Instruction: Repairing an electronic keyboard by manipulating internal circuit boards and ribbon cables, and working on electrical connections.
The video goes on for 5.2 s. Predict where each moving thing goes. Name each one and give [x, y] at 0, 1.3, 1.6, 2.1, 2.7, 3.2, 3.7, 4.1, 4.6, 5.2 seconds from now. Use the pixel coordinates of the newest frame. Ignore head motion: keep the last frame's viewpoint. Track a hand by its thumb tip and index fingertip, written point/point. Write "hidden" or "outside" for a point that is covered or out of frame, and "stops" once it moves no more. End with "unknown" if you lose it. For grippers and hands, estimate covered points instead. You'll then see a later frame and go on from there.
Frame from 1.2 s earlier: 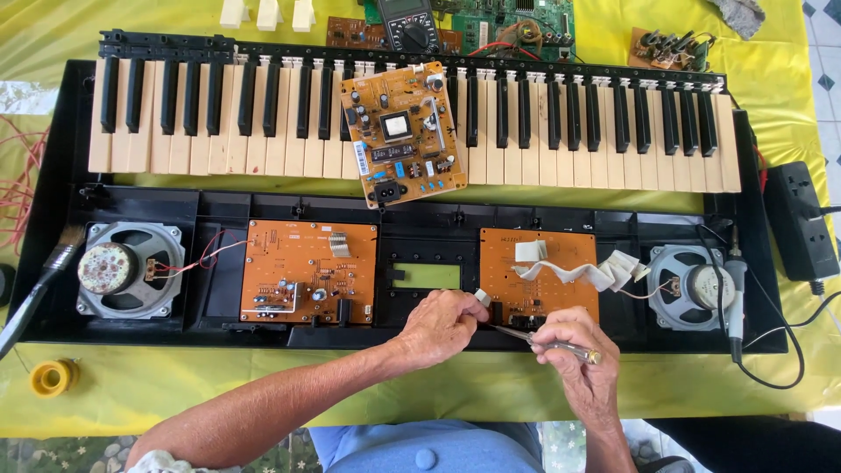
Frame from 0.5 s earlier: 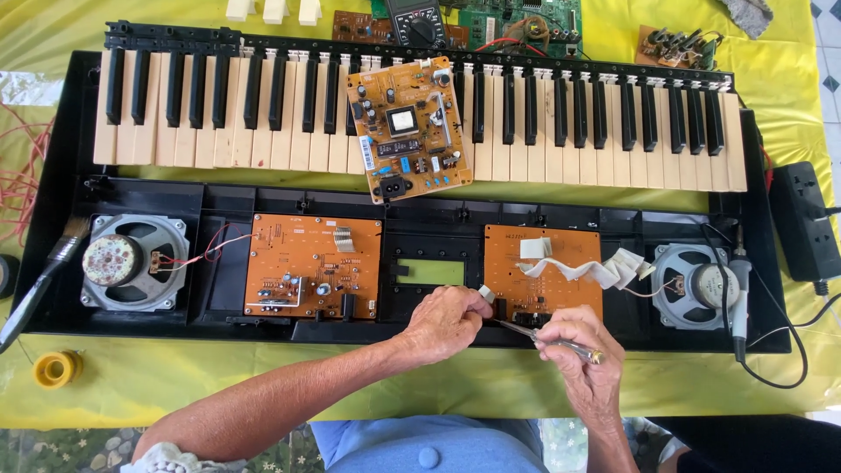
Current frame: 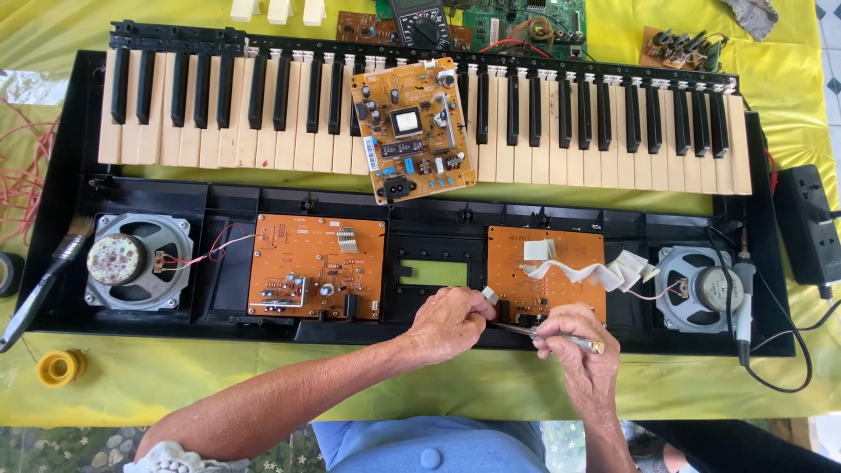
small screwdriver with clear yellowish handle: [553, 336] [558, 333] [559, 335] [558, 338] [550, 347] [548, 351] [551, 349] [559, 348] [563, 354] [565, 354]
right hand: [554, 336]/[541, 332] [563, 323]/[546, 326] [566, 324]/[549, 326] [565, 328]/[546, 329] [540, 343]/[535, 339] [537, 347]/[534, 340] [540, 347]/[536, 341] [548, 346]/[542, 338] stops

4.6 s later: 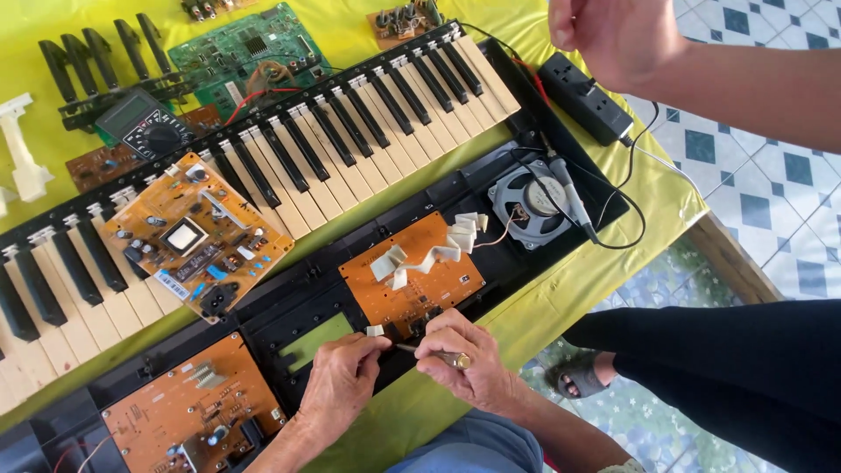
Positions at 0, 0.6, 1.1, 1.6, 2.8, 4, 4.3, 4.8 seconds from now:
small screwdriver with clear yellowish handle: [436, 355] [437, 355] [435, 353] [437, 353] [452, 341] [435, 341] stops
right hand: [419, 360]/[420, 351] [419, 360]/[421, 352] [422, 356]/[420, 351] [430, 355]/[424, 351] [451, 340]/[441, 344] [430, 341]/[422, 341] [431, 336]/[423, 338] [429, 333]/[424, 340]

